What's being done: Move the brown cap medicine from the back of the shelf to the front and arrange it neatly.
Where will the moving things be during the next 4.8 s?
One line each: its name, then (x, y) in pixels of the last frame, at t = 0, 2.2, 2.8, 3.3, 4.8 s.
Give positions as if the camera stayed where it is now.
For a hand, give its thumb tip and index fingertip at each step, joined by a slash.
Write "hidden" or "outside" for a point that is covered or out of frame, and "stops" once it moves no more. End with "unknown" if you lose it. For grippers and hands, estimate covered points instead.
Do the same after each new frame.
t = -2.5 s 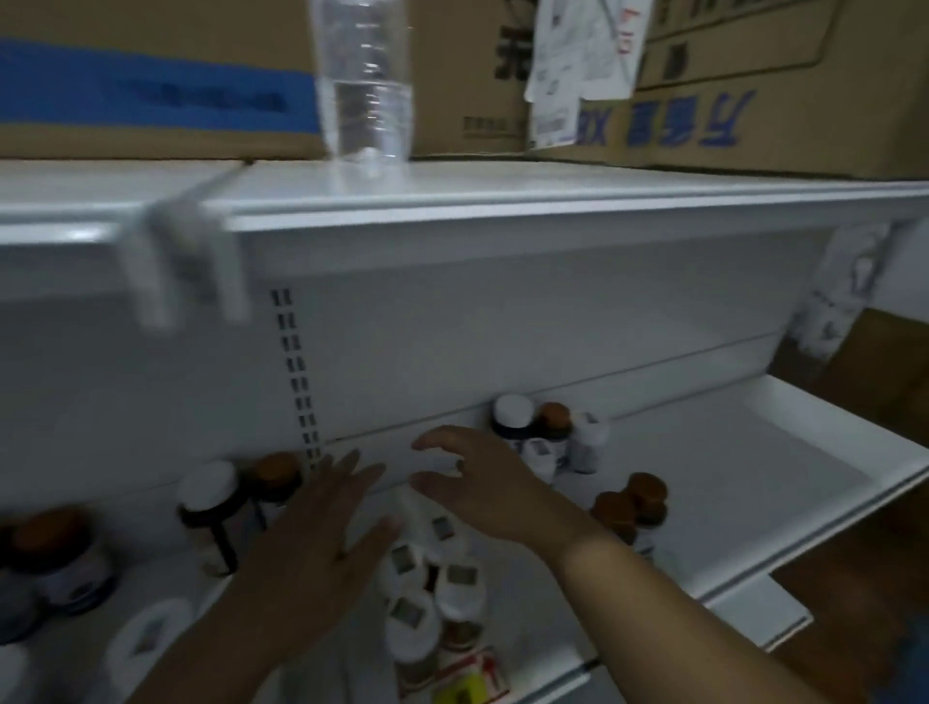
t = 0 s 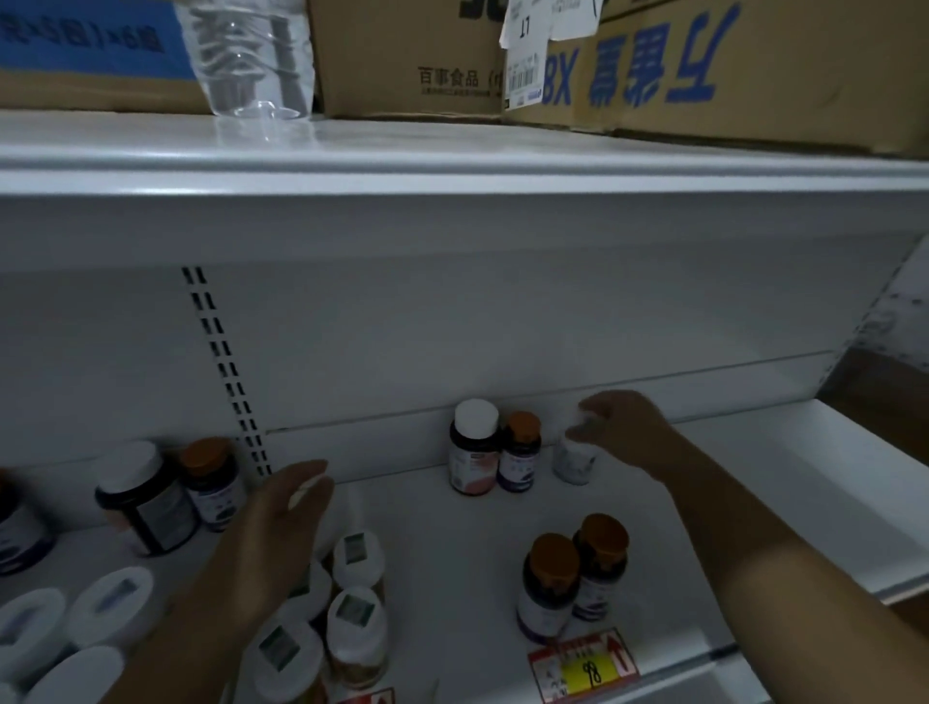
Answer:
large dark bottle with white cap: (473, 447) (473, 447) (473, 447) (473, 447) outside
brown-capped purple bottle: (518, 451) (518, 451) (557, 454) (529, 498) hidden
small white-capped bottle: (576, 451) (302, 527) (302, 527) (302, 527) hidden
left hand: (319, 481)/(329, 459) (107, 485)/(123, 472) (528, 455)/(523, 437) (532, 514)/(546, 497) outside
right hand: (570, 420)/(585, 401) (454, 400)/(447, 377) (560, 412)/(554, 405) (524, 506)/(517, 470) outside

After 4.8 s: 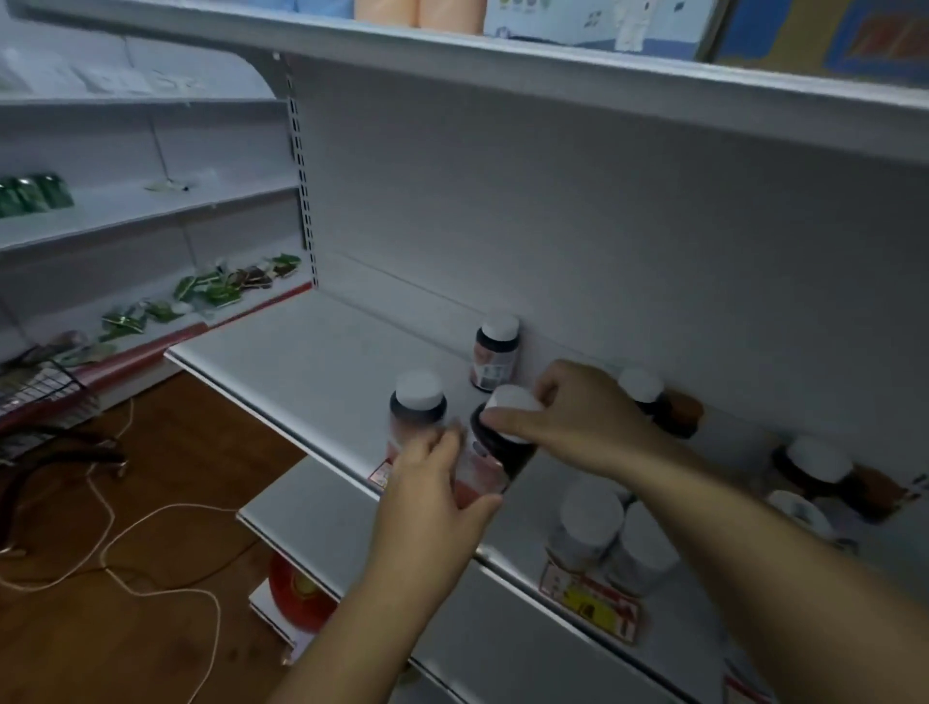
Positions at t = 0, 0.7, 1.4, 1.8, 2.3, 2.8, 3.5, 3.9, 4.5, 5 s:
large dark bottle with white cap: (493, 443) (458, 444) stops
large dark bottle with white cap: (495, 353) (488, 352) (453, 378) stops
large dark bottle with white cap: (640, 392) (640, 392) (640, 392) (618, 405) (609, 349) (560, 368) (489, 411) stops
brown-capped purple bottle: (679, 414) (679, 414) (679, 414) (679, 414) (679, 414) (679, 414) (679, 414) (675, 418) outside outside
left hand: (510, 494)/(480, 419) (421, 447)/(422, 414) (411, 415)/(403, 379) (412, 409)/(416, 389) (621, 410)/(603, 333) (455, 362)/(432, 334) (409, 391)/(391, 351) (598, 416)/(600, 387) outside outside
right hand: (486, 414)/(540, 418) (476, 330)/(506, 326) (450, 383)/(454, 355) (613, 385)/(638, 363) (671, 323)/(650, 288) (578, 349)/(576, 308) (576, 368)/(583, 345) (694, 388)/(722, 412) outside outside

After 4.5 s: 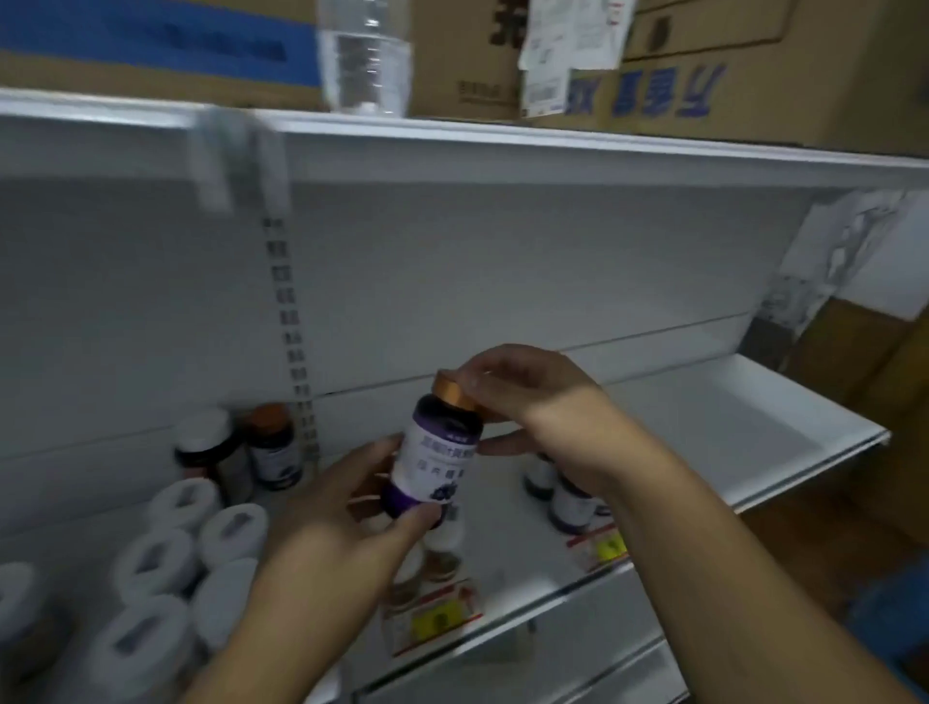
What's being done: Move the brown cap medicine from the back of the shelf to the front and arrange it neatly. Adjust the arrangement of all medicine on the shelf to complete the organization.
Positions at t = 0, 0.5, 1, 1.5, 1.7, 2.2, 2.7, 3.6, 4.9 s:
large dark bottle with white cap: (212, 454) (212, 454) (212, 454) (212, 454) (212, 454) (212, 454) (212, 454) (199, 404) outside
brown-capped purple bottle: (541, 475) (588, 433) hidden hidden hidden (565, 455) stops
brown-capped purple bottle: (434, 450) (619, 420) hidden hidden hidden (598, 423) stops
brown-capped purple bottle: (273, 446) (273, 446) (273, 446) (297, 434) (358, 392) (549, 380) (540, 435) hidden hidden
left hand: (432, 518)/(419, 448) (584, 430)/(559, 410) (327, 456)/(337, 428) (219, 440)/(227, 417) (345, 421)/(332, 376) (491, 397)/(486, 367) (410, 428)/(406, 404) (94, 530)/(73, 494) outside
right hand: (434, 383)/(439, 391) (608, 423)/(606, 413) (316, 424)/(310, 401) (289, 401)/(305, 410) (380, 334)/(367, 334) (550, 355)/(543, 332) (529, 412)/(530, 394) (218, 346)/(198, 342) outside

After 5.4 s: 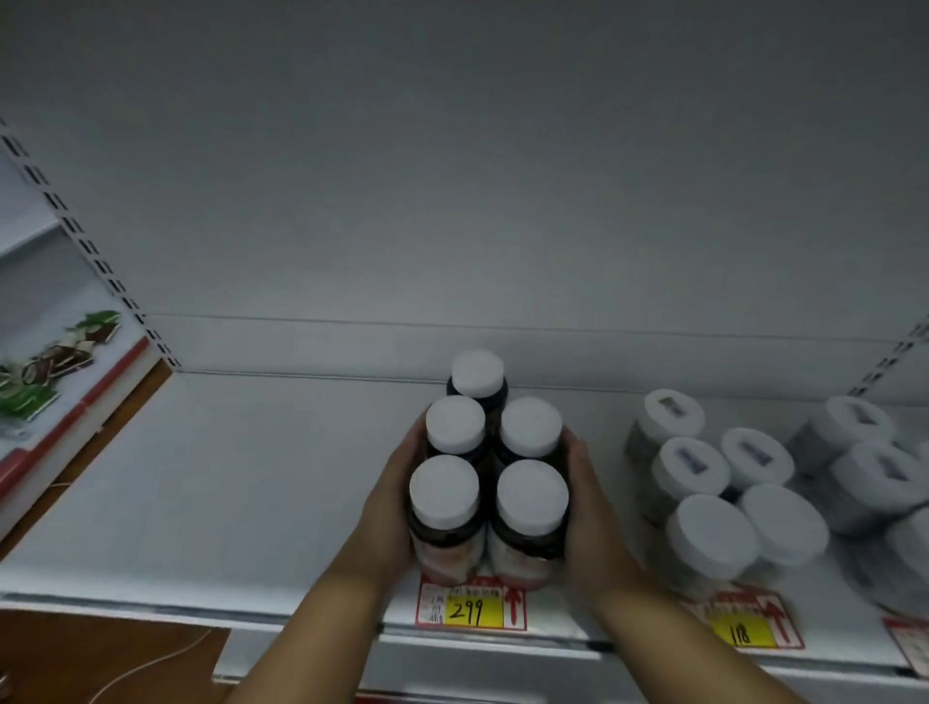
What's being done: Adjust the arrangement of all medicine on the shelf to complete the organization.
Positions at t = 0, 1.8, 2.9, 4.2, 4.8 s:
large dark bottle with white cap: (528, 523) (510, 528) stops
large dark bottle with white cap: (530, 434) (518, 451) stops
left hand: (440, 429)/(476, 420) (668, 532)/(645, 461) (910, 506)/(859, 464) outside outside
right hand: (566, 437)/(522, 417) (855, 430)/(845, 394) outside outside outside

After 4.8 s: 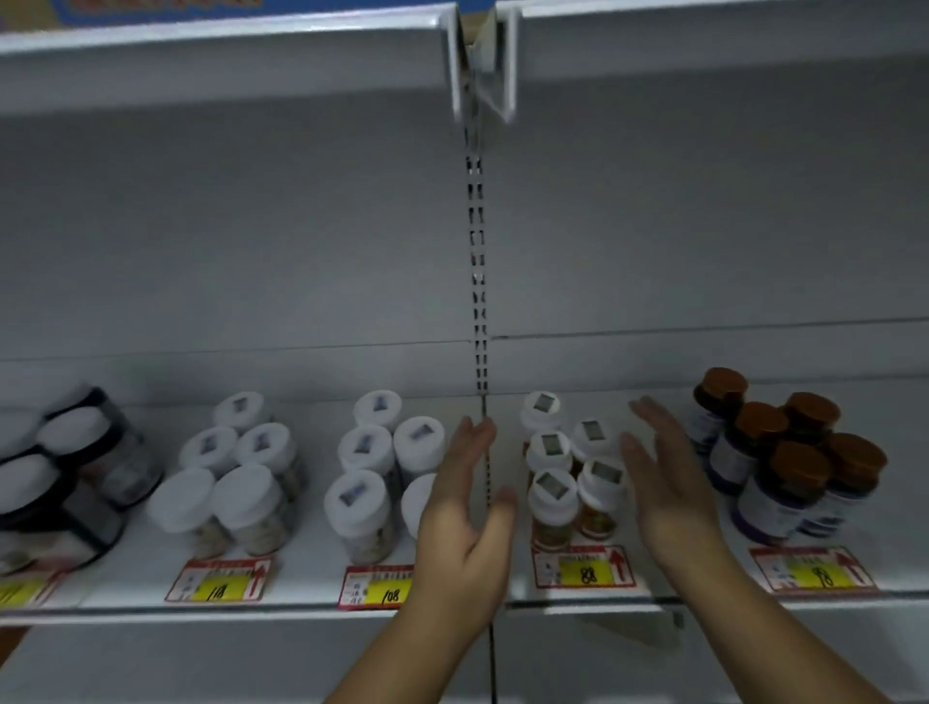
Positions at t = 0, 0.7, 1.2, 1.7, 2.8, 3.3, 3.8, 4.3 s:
brown-capped purple bottle: (780, 494) (780, 494) (780, 494) (780, 494) (780, 494) (770, 492) (761, 490) (758, 493)
brown-capped purple bottle: (839, 483) (839, 483) (839, 483) (839, 483) (839, 483) (839, 483) (827, 481) (820, 486)
left hand: (503, 483)/(504, 425) (343, 446)/(374, 441) (401, 520)/(395, 431) (538, 459)/(543, 426) (535, 460)/(541, 428) (493, 441)/(483, 413) (751, 404)/(711, 393) (751, 405)/(736, 401)
right hand: (617, 426)/(622, 395) (422, 454)/(416, 437) (632, 425)/(612, 378) (609, 453)/(602, 417) (523, 402)/(510, 390) (717, 329)/(685, 308) (862, 401)/(800, 389) (841, 412)/(795, 398)

